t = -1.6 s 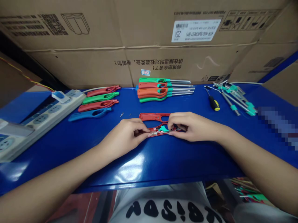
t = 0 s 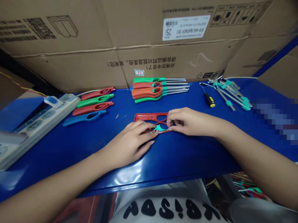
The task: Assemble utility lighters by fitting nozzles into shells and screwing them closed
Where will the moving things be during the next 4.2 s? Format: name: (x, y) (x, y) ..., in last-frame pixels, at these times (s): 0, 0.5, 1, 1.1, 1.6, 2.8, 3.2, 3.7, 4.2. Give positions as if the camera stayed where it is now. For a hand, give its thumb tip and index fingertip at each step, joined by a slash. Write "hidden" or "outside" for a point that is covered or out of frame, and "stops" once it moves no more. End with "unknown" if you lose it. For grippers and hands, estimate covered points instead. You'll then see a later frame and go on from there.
red lighter shell half: (151, 116) (151, 117) (154, 114) (153, 118) (146, 110) (142, 117) stops
left hand: (152, 142)/(160, 136) (152, 143)/(161, 135) (143, 126)/(151, 112) (144, 127)/(151, 114) (134, 120)/(136, 124) (152, 139)/(160, 133) stops
right hand: (171, 128)/(171, 130) (169, 119)/(164, 119) (166, 112)/(167, 113) (164, 115)/(165, 115) (169, 117)/(165, 98) (168, 130)/(167, 129) stops

